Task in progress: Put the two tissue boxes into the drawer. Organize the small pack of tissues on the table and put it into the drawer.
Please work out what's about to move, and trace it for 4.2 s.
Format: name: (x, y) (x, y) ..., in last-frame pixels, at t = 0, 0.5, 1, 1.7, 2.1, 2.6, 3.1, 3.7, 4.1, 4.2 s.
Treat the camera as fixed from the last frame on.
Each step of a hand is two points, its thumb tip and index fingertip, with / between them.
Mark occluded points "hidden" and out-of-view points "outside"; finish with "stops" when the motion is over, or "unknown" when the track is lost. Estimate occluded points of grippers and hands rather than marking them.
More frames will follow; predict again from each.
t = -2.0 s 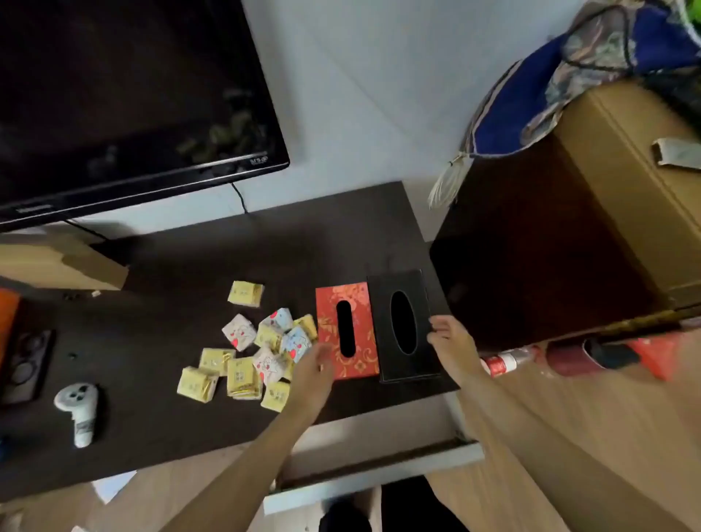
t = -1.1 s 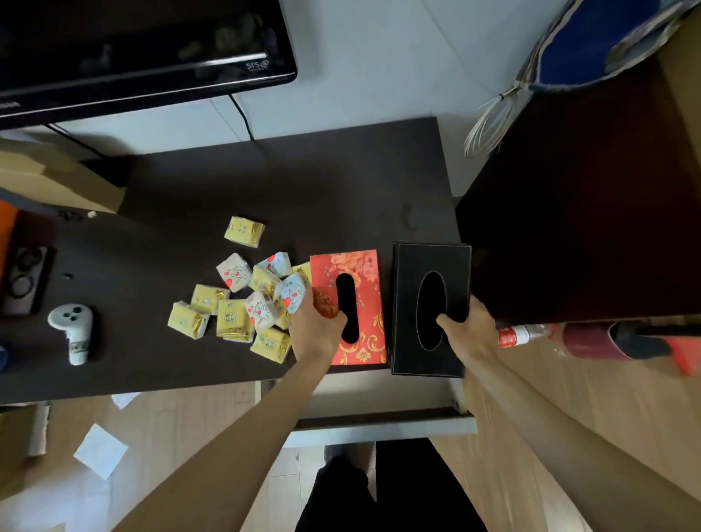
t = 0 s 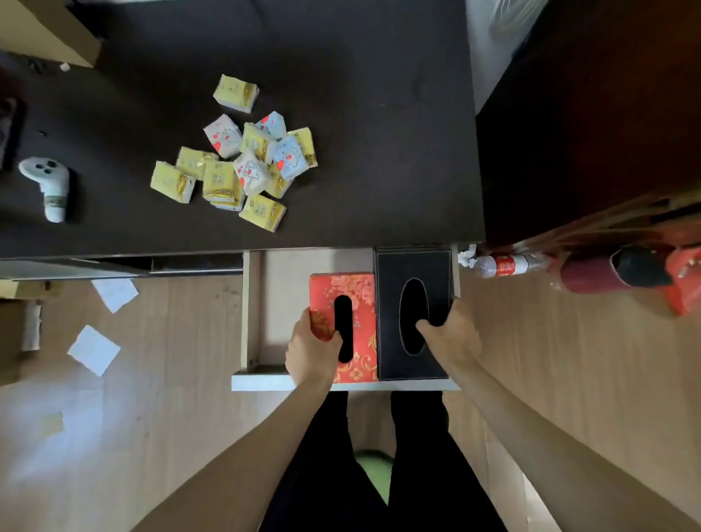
red patterned tissue box: (343, 328) (342, 329) (344, 323) (347, 266) (371, 262) (374, 261) (386, 250) stops
black leather tissue box: (414, 315) (405, 314) (418, 308) (440, 245) (444, 245) (449, 244) (462, 229) stops
yellow tissue pack: (303, 146) (303, 146) (303, 146) (303, 146) (303, 146) (303, 146) (303, 146) (303, 146) (321, 161) (330, 166)
left hand: (338, 330)/(311, 311) (339, 335)/(313, 319) (343, 300)/(347, 279) (348, 308)/(357, 301) (364, 304)/(367, 294) (363, 312)/(365, 305) (314, 293)/(319, 279) (271, 229)/(262, 216) stops
right hand: (417, 322)/(436, 309) (413, 337)/(437, 303) (402, 293)/(393, 258) (420, 290)/(410, 257) (424, 291)/(413, 268) (420, 299)/(412, 280) (380, 271)/(361, 262) (311, 176)/(301, 124) (314, 191)/(316, 154) (330, 195)/(330, 155)

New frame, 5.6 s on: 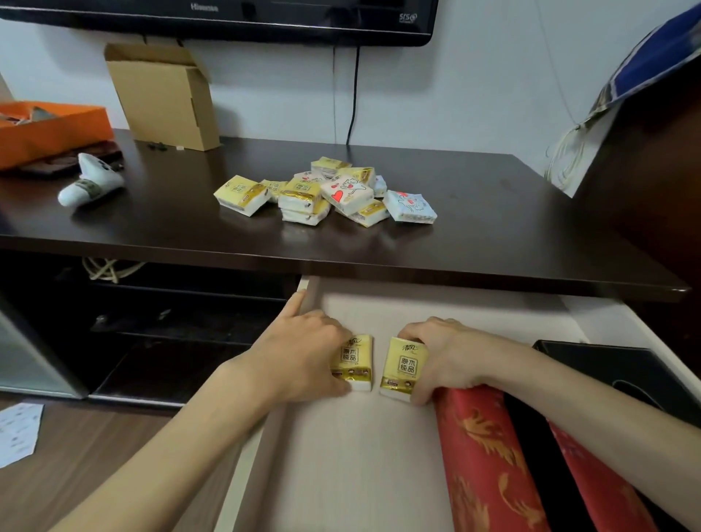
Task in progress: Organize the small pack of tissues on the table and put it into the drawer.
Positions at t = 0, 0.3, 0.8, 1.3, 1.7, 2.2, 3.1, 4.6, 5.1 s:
yellow tissue pack: (241, 194) (241, 194) (241, 194) (247, 191) (254, 194) (235, 199) (355, 425) (360, 417) (360, 417)
yellow tissue pack: (300, 194) (300, 194) (300, 194) (300, 194) (302, 187) (318, 170) (405, 424) stops
white cartoon tissue pack: (346, 194) (346, 194) (346, 194) (346, 194) (346, 194) (346, 194) (346, 194) (350, 199) (424, 194)
left hand: (353, 382)/(347, 345) (364, 385)/(365, 336) (376, 384)/(368, 332) (258, 192)/(232, 162) (264, 204)/(234, 179) (246, 212)/(215, 173) (363, 472)/(366, 389) (326, 229)/(319, 209) (338, 230)/(320, 222)
right hand: (411, 402)/(398, 353) (416, 395)/(401, 350) (392, 386)/(401, 340) (317, 191)/(315, 176) (291, 208)/(297, 169) (295, 192)/(319, 142) (396, 470)/(406, 419) (350, 205)/(358, 177) (424, 188)/(443, 179)

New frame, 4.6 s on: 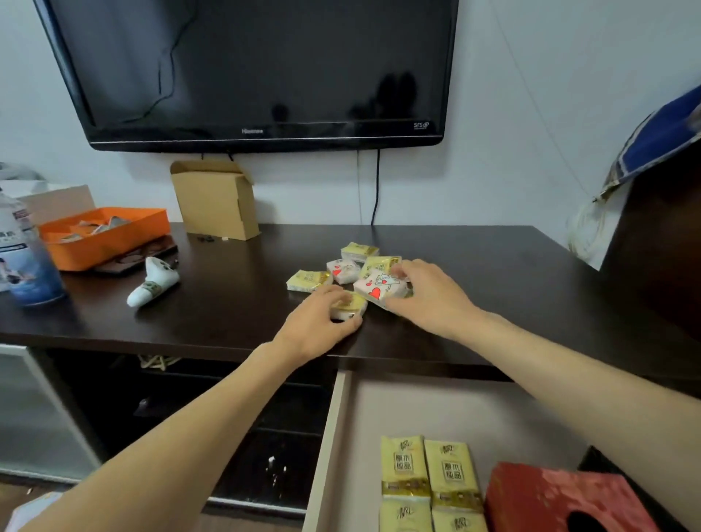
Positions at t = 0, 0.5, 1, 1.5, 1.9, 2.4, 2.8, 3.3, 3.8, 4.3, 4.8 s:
yellow tissue pack: (404, 466) (404, 466) (404, 466) (404, 466) (404, 466) (404, 466) (404, 466) (404, 466) (411, 478) stops
yellow tissue pack: (452, 474) (452, 474) (452, 474) (452, 474) (452, 474) (452, 474) (452, 474) (452, 474) (458, 491) stops
yellow tissue pack: (348, 306) (350, 313) (351, 311) (350, 310) (364, 310) outside outside stops
yellow tissue pack: (398, 298) (398, 298) (388, 294) (387, 305) (422, 364) outside outside outside stops
yellow tissue pack: (379, 265) (379, 265) (379, 265) (379, 265) (379, 265) (379, 265) (379, 265) (379, 265) (379, 265) (379, 265) (374, 287)
white cartoon tissue pack: (380, 287) (450, 277) (471, 291) stops
left hand: (361, 320)/(352, 299) (372, 323)/(354, 312) (361, 325)/(355, 299) (357, 323)/(353, 302) (374, 331)/(367, 310) outside outside outside (408, 484)/(402, 461) (372, 385)/(385, 378) (323, 297)/(315, 284)
right hand: (383, 299)/(388, 271) (450, 277)/(468, 266) (406, 300)/(395, 291) (384, 322)/(386, 300) (412, 389)/(426, 351) outside outside (464, 499)/(459, 509) (466, 463)/(449, 467) (450, 386)/(430, 391) (395, 299)/(380, 276)

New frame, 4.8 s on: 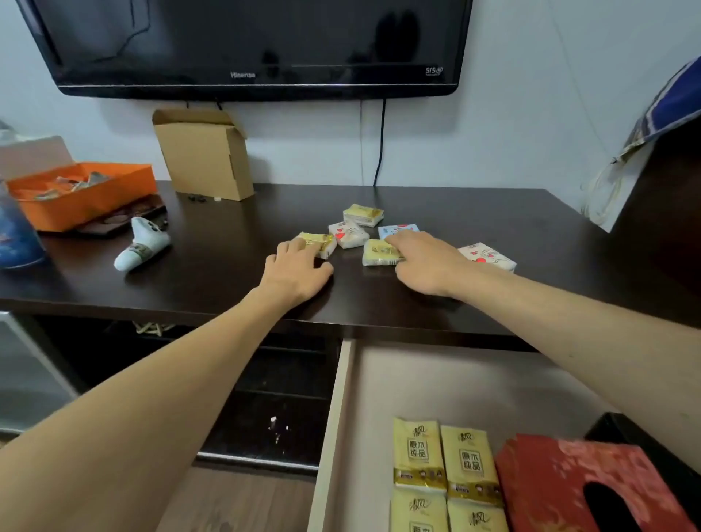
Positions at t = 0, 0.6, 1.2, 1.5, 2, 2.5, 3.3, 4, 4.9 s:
yellow tissue pack: (318, 243) (336, 283) (339, 308) (371, 376) (414, 444) stops
yellow tissue pack: (380, 252) (376, 275) (388, 299) (458, 383) (463, 444) (476, 455) stops
blue cartoon tissue pack: (454, 282) (454, 282) (454, 282) (454, 282) (454, 282) (454, 282) (452, 282) (459, 287) outside
blue cartoon tissue pack: (398, 230) (398, 230) (398, 230) (398, 230) (398, 230) (398, 230) (401, 242) (402, 295) outside
left hand: (326, 263)/(317, 249) (340, 295)/(322, 294) (338, 332)/(334, 307) (372, 412)/(377, 362) (415, 483)/(436, 393) (428, 369)/(433, 339) (399, 260)/(394, 242) (408, 314)/(393, 295) outside
right hand: (404, 266)/(388, 241) (377, 296)/(391, 285) (396, 324)/(387, 291) (471, 428)/(444, 362) (484, 492)/(441, 392) (496, 350)/(491, 356) (451, 296)/(453, 279) (458, 308)/(461, 275) outside

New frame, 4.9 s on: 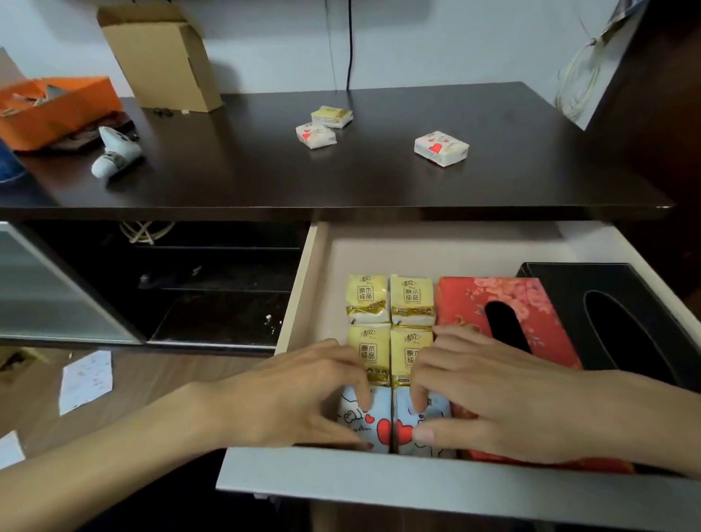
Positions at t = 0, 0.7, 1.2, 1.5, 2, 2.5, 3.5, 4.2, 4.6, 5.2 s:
yellow tissue pack: (332, 116) (332, 116) (332, 116) (332, 116) (332, 116) (332, 116) (332, 116) (347, 119) (377, 178) (385, 203)
white cartoon tissue pack: (441, 148) (432, 149) (419, 159) (408, 167) (406, 169) (418, 338) (418, 347) stops
white cartoon tissue pack: (315, 135) (315, 135) (318, 132) (354, 153) (376, 189) (362, 335) (368, 346) stops
left hand: (368, 444)/(373, 404) (348, 198)/(357, 198) (339, 148)/(316, 133) (367, 169)/(347, 167) (377, 204)/(365, 196) (367, 366)/(367, 319) (348, 211)/(354, 208) (348, 132)/(342, 127) (370, 187)/(373, 182) (319, 266)/(337, 260)
right hand: (411, 433)/(419, 411) (430, 168)/(416, 158) (422, 164)/(420, 139) (398, 168)/(407, 148) (390, 182)/(411, 150) (409, 366)/(400, 306) (406, 184)/(398, 184) (403, 152)/(406, 141) (394, 179)/(386, 169) (392, 229)/(373, 190)

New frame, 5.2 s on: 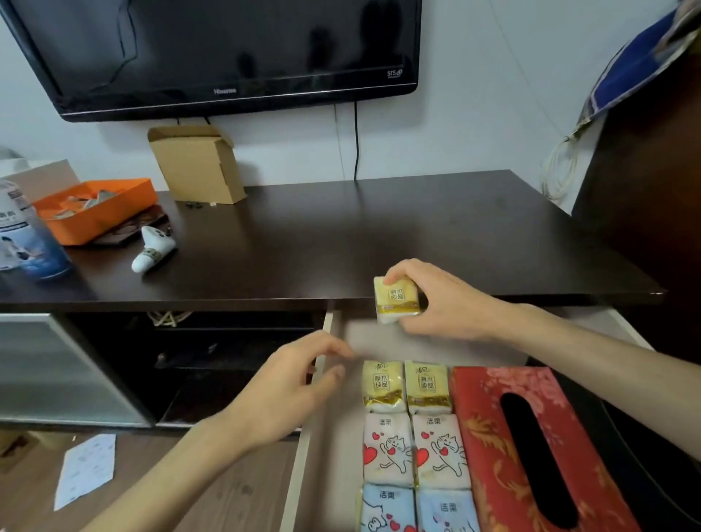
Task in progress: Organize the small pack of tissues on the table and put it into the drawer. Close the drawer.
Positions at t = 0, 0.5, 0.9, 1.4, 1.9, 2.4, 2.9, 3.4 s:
drawer with silver handle: (487, 422) (487, 422) (487, 422) (493, 421) (473, 349) (462, 331) (453, 325) (443, 330)
yellow tissue pack: (396, 298) (426, 384) (430, 392) (430, 392) (430, 392) hidden hidden hidden
left hand: (339, 364)/(356, 357) (340, 438)/(358, 424) (366, 511)/(376, 486) outside (404, 434)/(375, 398) (362, 422)/(353, 384) (372, 398)/(340, 344) (379, 354)/(355, 304)
right hand: (404, 322)/(385, 286) (418, 409)/(422, 382) (483, 476)/(468, 453) outside (561, 441)/(589, 398) (595, 430)/(643, 390) (560, 378)/(635, 347) (530, 342)/(575, 308)

